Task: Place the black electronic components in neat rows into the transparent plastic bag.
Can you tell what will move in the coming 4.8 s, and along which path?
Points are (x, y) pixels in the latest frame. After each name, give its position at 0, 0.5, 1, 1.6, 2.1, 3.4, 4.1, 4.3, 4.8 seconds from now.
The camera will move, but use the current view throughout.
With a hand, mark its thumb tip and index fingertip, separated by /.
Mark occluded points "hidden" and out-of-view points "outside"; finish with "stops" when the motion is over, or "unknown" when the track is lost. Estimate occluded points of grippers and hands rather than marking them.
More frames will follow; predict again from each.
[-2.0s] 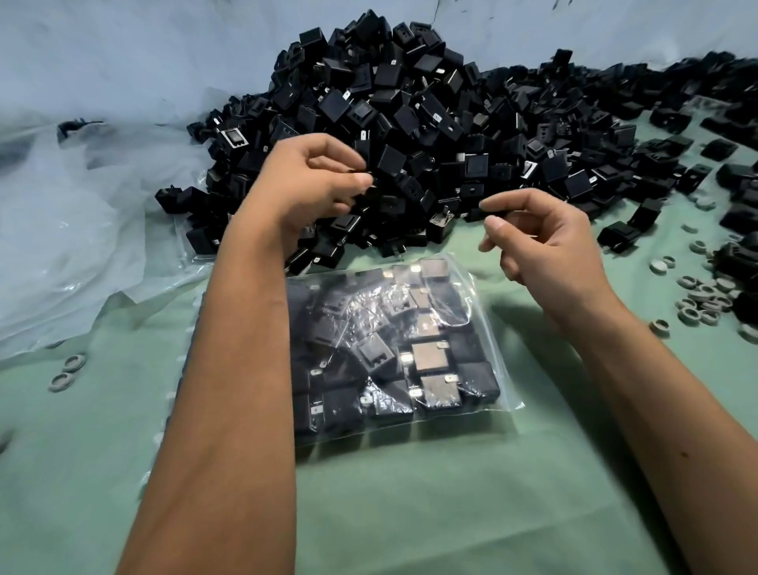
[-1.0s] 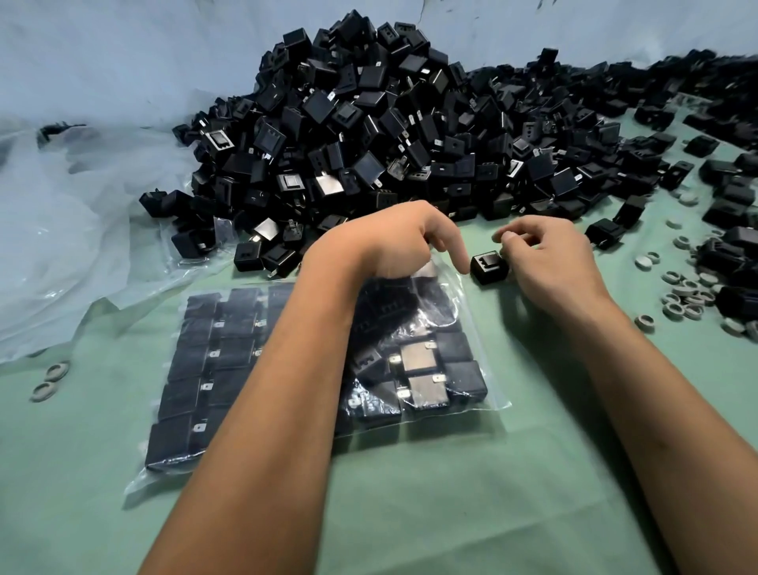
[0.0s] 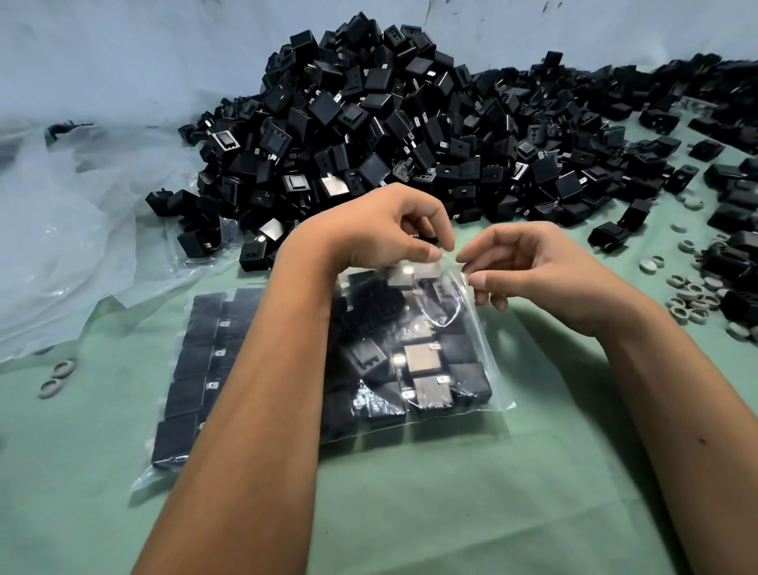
black electronic component: (450, 288) (400, 348) stops
black electronic component: hidden hidden hidden (317, 241) (461, 238) (420, 314) stops
left hand: (437, 256)/(448, 249) (294, 219)/(302, 212) (340, 254)/(334, 229) (327, 251)/(326, 230) (452, 247)/(460, 208) (434, 266)/(445, 255) (370, 237)/(378, 228) (352, 244)/(367, 225) (348, 258)/(348, 229)
right hand: (469, 282)/(462, 263) (465, 273)/(431, 252) (463, 266)/(435, 249) (494, 225)/(482, 223) (467, 223)/(448, 229) (477, 274)/(449, 257) (470, 260)/(446, 245) (484, 245)/(462, 239) (498, 231)/(478, 231)

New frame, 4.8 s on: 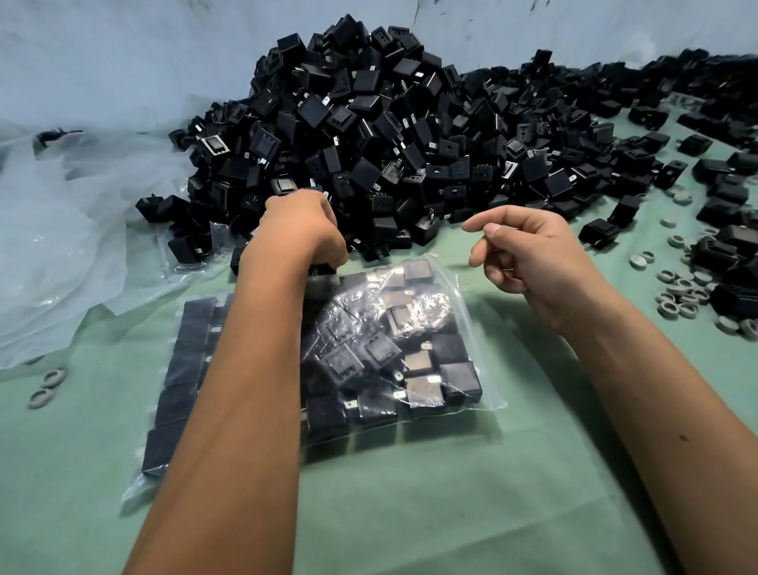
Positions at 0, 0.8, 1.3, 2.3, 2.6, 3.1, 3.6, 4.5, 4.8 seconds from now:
black electronic component: (324, 263) (479, 229) (465, 254) (411, 346) stops
black electronic component: hidden hidden hidden hidden hidden hidden (361, 202) (431, 209) (483, 214)
left hand: (340, 261)/(338, 231) (445, 238)/(453, 218) (429, 274)/(449, 269) (435, 268)/(440, 259) (438, 267)/(443, 259) (342, 235)/(353, 221) (388, 221)/(376, 192) (452, 231)/(447, 194) (473, 246)/(495, 198)
right hand: (488, 230)/(467, 231) (486, 221)/(477, 212) (460, 279)/(459, 235) (445, 292)/(435, 262) (434, 285)/(432, 263) (476, 251)/(467, 239) (476, 249)/(465, 242) (469, 209)/(454, 224) (480, 210)/(463, 210)

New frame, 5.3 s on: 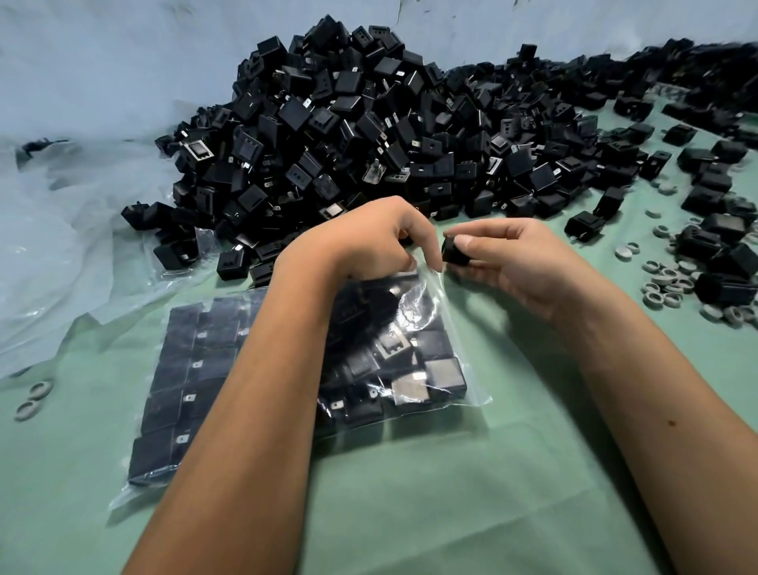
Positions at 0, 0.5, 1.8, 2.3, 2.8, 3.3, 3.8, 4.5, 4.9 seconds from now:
black electronic component: (455, 250) (422, 283) hidden hidden hidden hidden hidden hidden hidden
black electronic component: hidden hidden hidden hidden (328, 224) (439, 223) (453, 265) (411, 294) hidden
left hand: (411, 263)/(443, 265) (419, 269)/(430, 260) (376, 232)/(374, 231) (346, 254)/(312, 241) (329, 242)/(327, 219) (443, 246)/(442, 214) (407, 273)/(425, 266) (427, 264)/(429, 256) (421, 260)/(424, 256)
right hand: (454, 245)/(447, 239) (433, 302)/(420, 254) (443, 264)/(433, 237) (446, 260)/(438, 245) (447, 251)/(440, 240) (443, 221)/(449, 226) (447, 250)/(455, 259) (429, 300)/(420, 286) (428, 277)/(411, 258)

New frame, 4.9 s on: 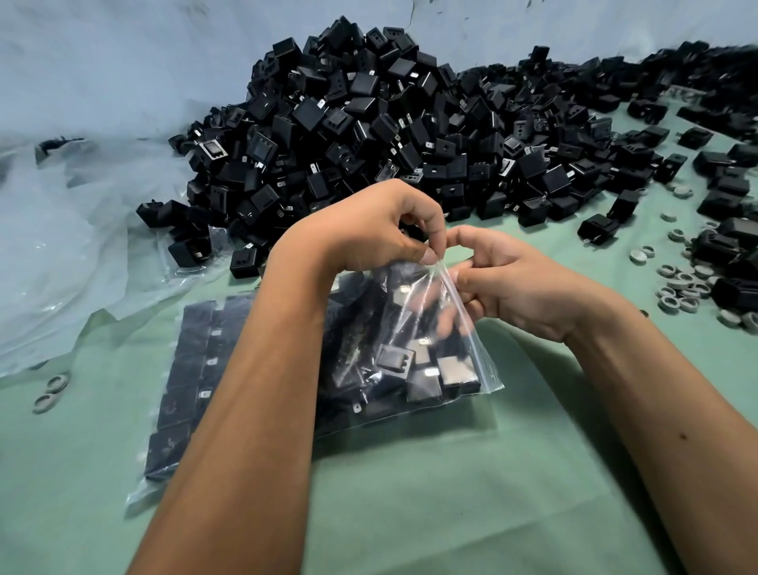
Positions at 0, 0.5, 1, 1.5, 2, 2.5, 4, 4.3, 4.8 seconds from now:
black electronic component: hidden hidden hidden (375, 202) (473, 241) (457, 267) hidden hidden hidden
left hand: (435, 261)/(438, 257) (369, 250)/(390, 235) (344, 268)/(337, 250) (383, 224)/(364, 200) (425, 246)/(455, 234) (432, 277)/(443, 271) (269, 254)/(281, 248) (259, 265)/(262, 247) (262, 280)/(255, 263)
right hand: (441, 278)/(424, 258) (466, 252)/(456, 237) (462, 253)/(454, 242) (469, 227)/(463, 231) (456, 245)/(468, 228) (451, 274)/(453, 252) (462, 258)/(451, 250) (471, 249)/(463, 245) (468, 248)/(460, 245)

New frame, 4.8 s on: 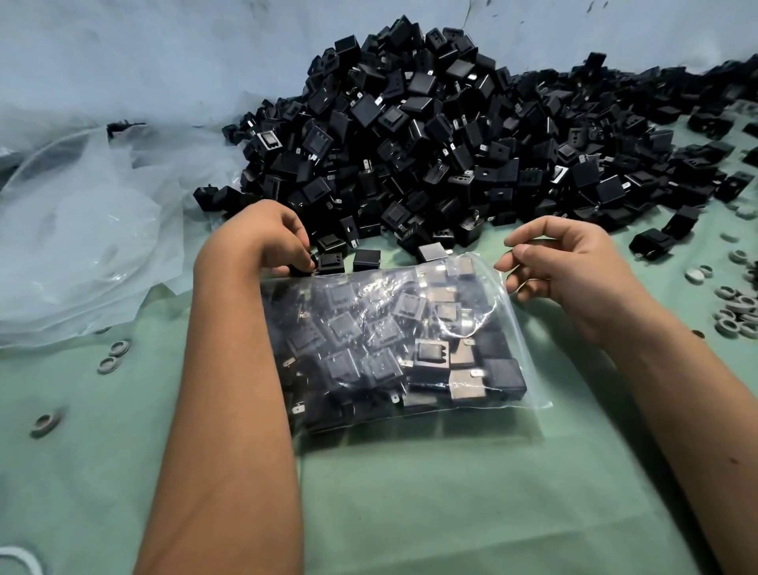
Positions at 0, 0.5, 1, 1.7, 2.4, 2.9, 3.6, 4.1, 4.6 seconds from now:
black electronic component: (301, 263) (496, 229) (516, 262) (471, 289) hidden hidden hidden hidden hidden
black electronic component: (330, 263) (330, 263) (330, 263) (330, 263) (330, 263) (340, 261) (497, 224) (528, 250) (506, 282)
left hand: (308, 269)/(304, 251) (494, 256)/(488, 219) (467, 265)/(500, 264) (470, 252)/(481, 247) (343, 236)/(359, 230) (328, 274)/(330, 258) (500, 248)/(482, 218) (457, 253)/(505, 251) (475, 269)/(483, 262)
right hand: (517, 253)/(510, 249) (506, 217)/(511, 228) (514, 255)/(517, 254) (473, 285)/(476, 279) (470, 274)/(471, 268) (495, 256)/(474, 244) (511, 214)/(495, 217) (533, 229)/(515, 233) (517, 297)/(497, 276)

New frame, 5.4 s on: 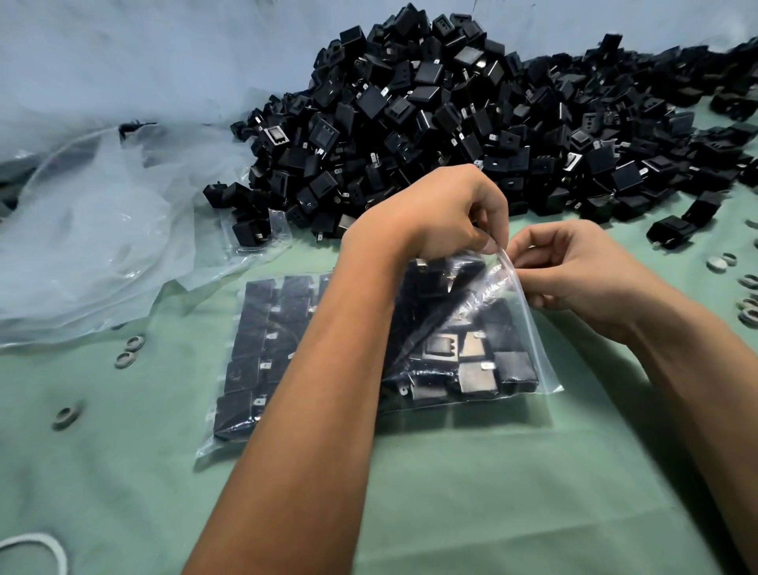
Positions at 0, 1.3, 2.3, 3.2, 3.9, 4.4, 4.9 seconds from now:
black electronic component: hidden (379, 251) (477, 230) (530, 246) (487, 280) hidden hidden
left hand: (491, 251)/(502, 247) (380, 261)/(384, 249) (495, 221)/(475, 215) (483, 230)/(510, 237) (491, 259)/(502, 250) (489, 259)/(505, 249) (483, 263)/(497, 254)
right hand: (497, 281)/(503, 271) (502, 258)/(514, 254) (491, 247)/(496, 210) (519, 239)/(541, 228) (488, 286)/(490, 254) (509, 257)/(509, 239) (591, 215)/(590, 214)

